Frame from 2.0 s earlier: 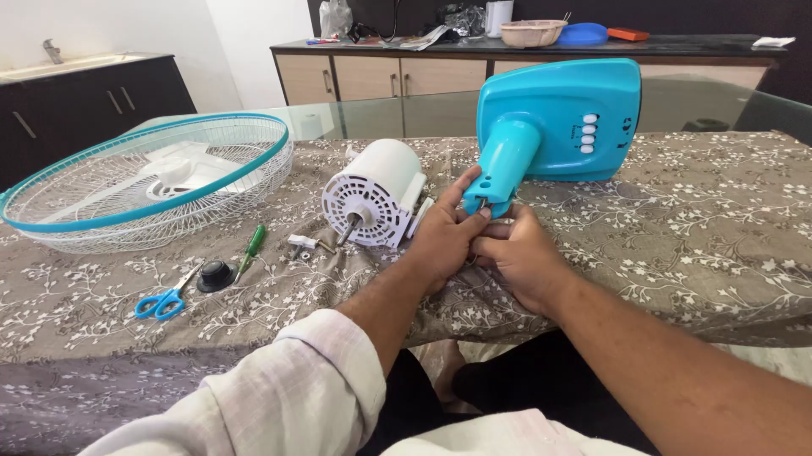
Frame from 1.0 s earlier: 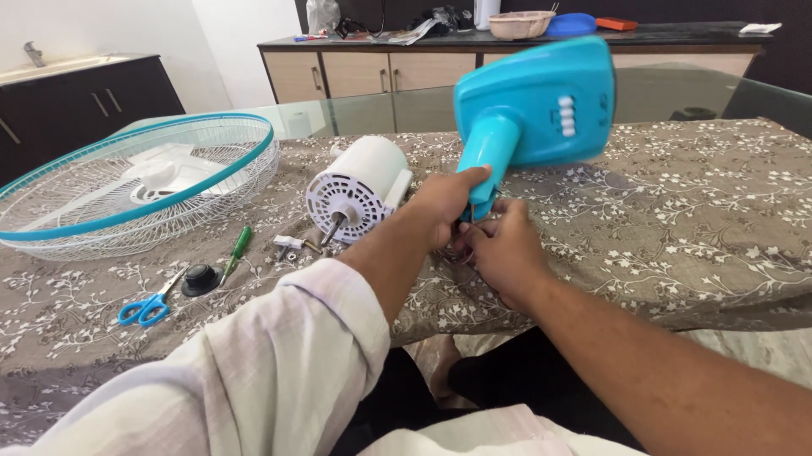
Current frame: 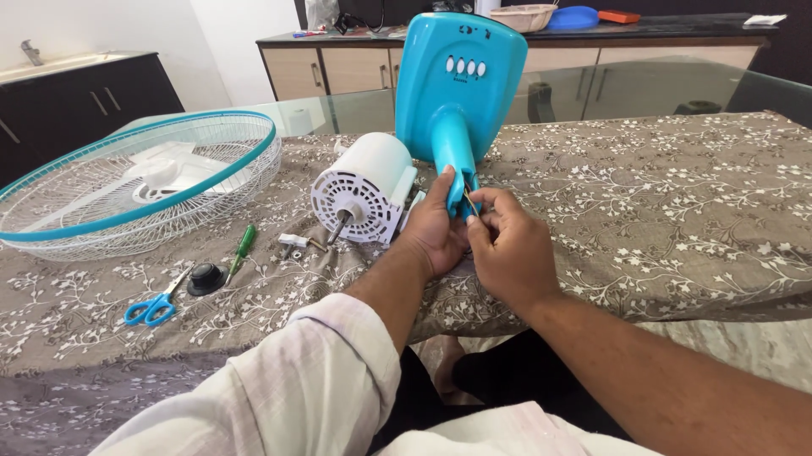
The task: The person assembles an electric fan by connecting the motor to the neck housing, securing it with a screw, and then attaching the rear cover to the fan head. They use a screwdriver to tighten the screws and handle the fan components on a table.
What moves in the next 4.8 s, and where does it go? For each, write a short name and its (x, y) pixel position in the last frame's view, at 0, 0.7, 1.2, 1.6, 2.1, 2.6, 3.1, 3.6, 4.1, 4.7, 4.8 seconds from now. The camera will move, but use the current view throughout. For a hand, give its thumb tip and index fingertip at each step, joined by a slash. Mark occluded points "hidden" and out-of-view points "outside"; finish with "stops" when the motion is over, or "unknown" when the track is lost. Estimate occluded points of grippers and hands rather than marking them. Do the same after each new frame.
teal fan base with neck: (454, 99) (454, 101) (453, 100) (458, 96) (461, 92) (459, 84) (454, 84) stops
bundle of thin fan wires: (472, 206) (474, 214) (478, 204) (484, 199) (483, 200) (476, 238) (477, 237) (477, 225) (484, 228) (489, 212) (488, 215)
right hand: (473, 222)/(475, 201) (480, 218)/(467, 207) (482, 215)/(484, 196) (492, 212)/(496, 185) (485, 207)/(483, 207) (474, 204)/(475, 210) (476, 209)/(480, 206) (476, 210)/(479, 207) (487, 211)/(490, 210) (494, 196)/(497, 199) (491, 197)/(495, 198)

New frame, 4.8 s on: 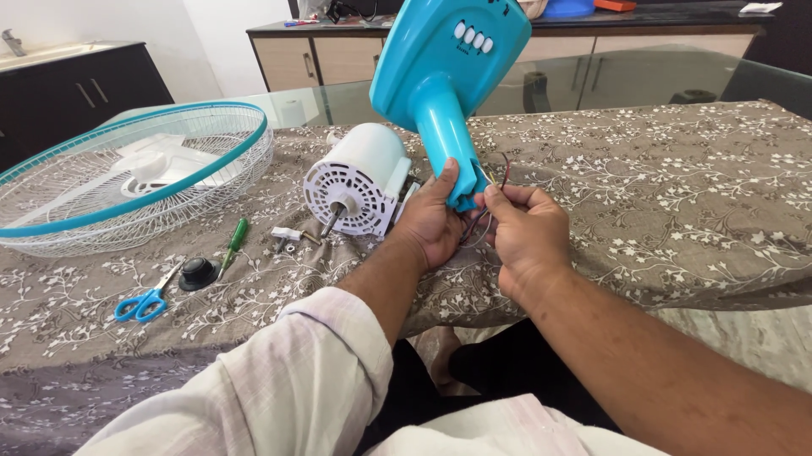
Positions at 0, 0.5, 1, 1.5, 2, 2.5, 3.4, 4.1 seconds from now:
teal fan base with neck: (445, 76) (445, 78) (448, 79) (445, 76) (444, 75) (448, 75) (480, 83) (614, 123)
bundle of thin fan wires: (486, 208) (473, 220) (472, 221) (467, 227) (473, 226) (476, 222) (483, 227) (475, 236)
left hand: (449, 160)/(466, 167) (450, 159)/(467, 166) (451, 158)/(467, 167) (452, 159)/(468, 166) (454, 160)/(469, 169) (457, 164)/(468, 169) (479, 169)/(479, 168) (477, 170)/(483, 158)
right hand: (489, 189)/(493, 190) (473, 185)/(479, 187) (472, 184)/(476, 175) (472, 196)/(470, 196) (476, 193)/(480, 195) (480, 184)/(481, 193) (492, 209)/(510, 199) (487, 214)/(506, 186)

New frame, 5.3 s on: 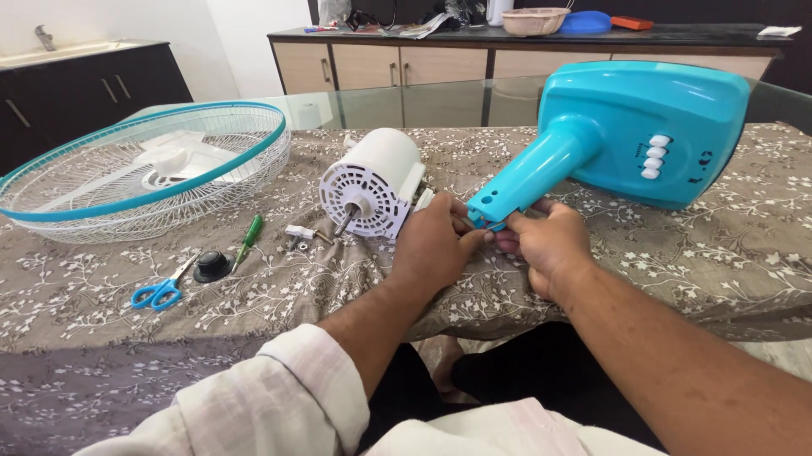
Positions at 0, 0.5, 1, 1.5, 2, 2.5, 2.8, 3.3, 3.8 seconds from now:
teal fan base with neck: (615, 139) (614, 138) (615, 142) (667, 159) (656, 165) stops
left hand: (492, 238)/(463, 216) (483, 228)/(472, 228) (488, 234)/(471, 232) (478, 225)/(463, 205) (470, 224)/(465, 199) stops
right hand: (503, 208)/(515, 200) (503, 220)/(506, 204) (519, 178)/(516, 190) (526, 185)/(526, 185) (527, 205)/(522, 200) (514, 205)/(495, 225) (500, 216)/(486, 227) (502, 226)/(501, 230) (503, 230)/(497, 226)

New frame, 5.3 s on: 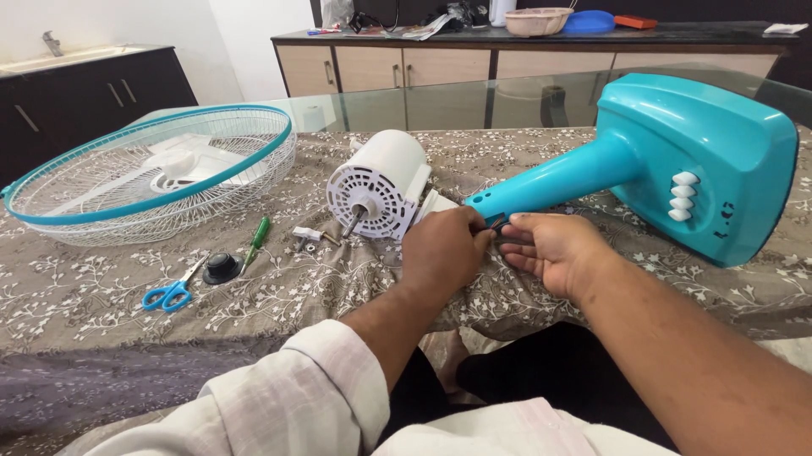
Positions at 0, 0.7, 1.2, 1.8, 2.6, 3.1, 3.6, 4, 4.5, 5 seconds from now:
teal fan base with neck: (660, 166) (659, 165) (665, 162) (664, 165) (629, 144) (577, 108) (521, 109) (533, 110) (534, 108) (520, 107)
bundle of thin fan wires: (495, 224) (492, 220) (493, 218) (501, 222) (484, 215) (496, 201) (496, 208) (500, 203) (499, 188) (502, 187)
left hand: (492, 236)/(482, 229) (487, 232)/(481, 229) (492, 228)/(485, 227) (482, 231)/(484, 243) (481, 218)/(480, 237) (487, 217)/(486, 240) (505, 224)/(482, 227) (497, 217)/(486, 215) (490, 199)/(491, 190) (496, 197)/(493, 193)
right hand: (516, 217)/(511, 223) (533, 193)/(523, 202) (535, 188)/(535, 187) (566, 174)/(533, 179) (543, 171)/(515, 168) (545, 149)/(489, 172) (509, 166)/(489, 186) (515, 164)/(491, 179) (524, 157)/(494, 170) (528, 159)/(499, 171)

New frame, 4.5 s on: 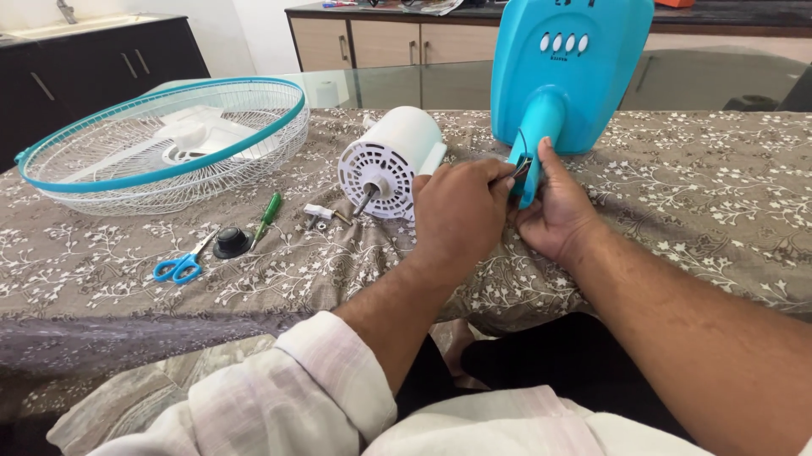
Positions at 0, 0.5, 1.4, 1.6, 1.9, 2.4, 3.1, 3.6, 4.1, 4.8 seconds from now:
teal fan base with neck: (561, 86) (546, 85) (544, 86) (542, 88) (546, 87) (545, 89) (544, 88) (544, 91) (545, 89) (626, 102)
left hand: (510, 182)/(511, 172) (516, 181)/(513, 176) (524, 184)/(510, 190) (514, 180)/(493, 185) (506, 191)/(487, 187) (508, 174)/(474, 166) (510, 181)/(493, 172) (513, 175)/(509, 153) (512, 173)/(476, 189) (495, 180)/(481, 176)
right hand: (547, 140)/(514, 152) (550, 142)/(518, 154) (543, 146)/(508, 157) (539, 154)/(502, 163) (532, 156)/(505, 166) (526, 158)/(501, 162) (527, 159)/(499, 158) (528, 160)/(506, 158) (527, 161)/(503, 160) (522, 185)/(506, 163)

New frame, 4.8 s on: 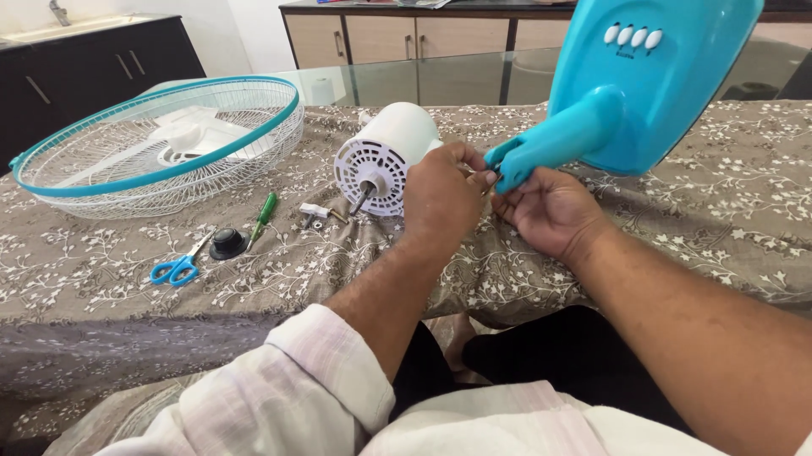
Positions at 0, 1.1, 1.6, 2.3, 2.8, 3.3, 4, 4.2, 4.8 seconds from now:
teal fan base with neck: (624, 91) (638, 89) (656, 93) (706, 149) (701, 147) (701, 146) (701, 160) (702, 157) (697, 155)
bundle of thin fan wires: hidden (502, 195) (498, 195) (497, 182) (487, 183) (488, 185) (482, 182) stops
left hand: (491, 175)/(478, 171) (483, 183)/(479, 196) (469, 191)/(483, 200) (475, 169)/(477, 176) (457, 193)/(470, 190) (465, 198)/(478, 190) (449, 180)/(460, 184) (454, 177)/(465, 176) (453, 175)/(457, 175)
right hand: (519, 179)/(503, 158) (547, 145)/(530, 150) (547, 159)/(531, 153) (547, 177)/(544, 145) (547, 175)/(532, 150) (548, 177)/(521, 151) (533, 175)/(528, 151) (532, 173)/(528, 150) (528, 171)/(520, 155)

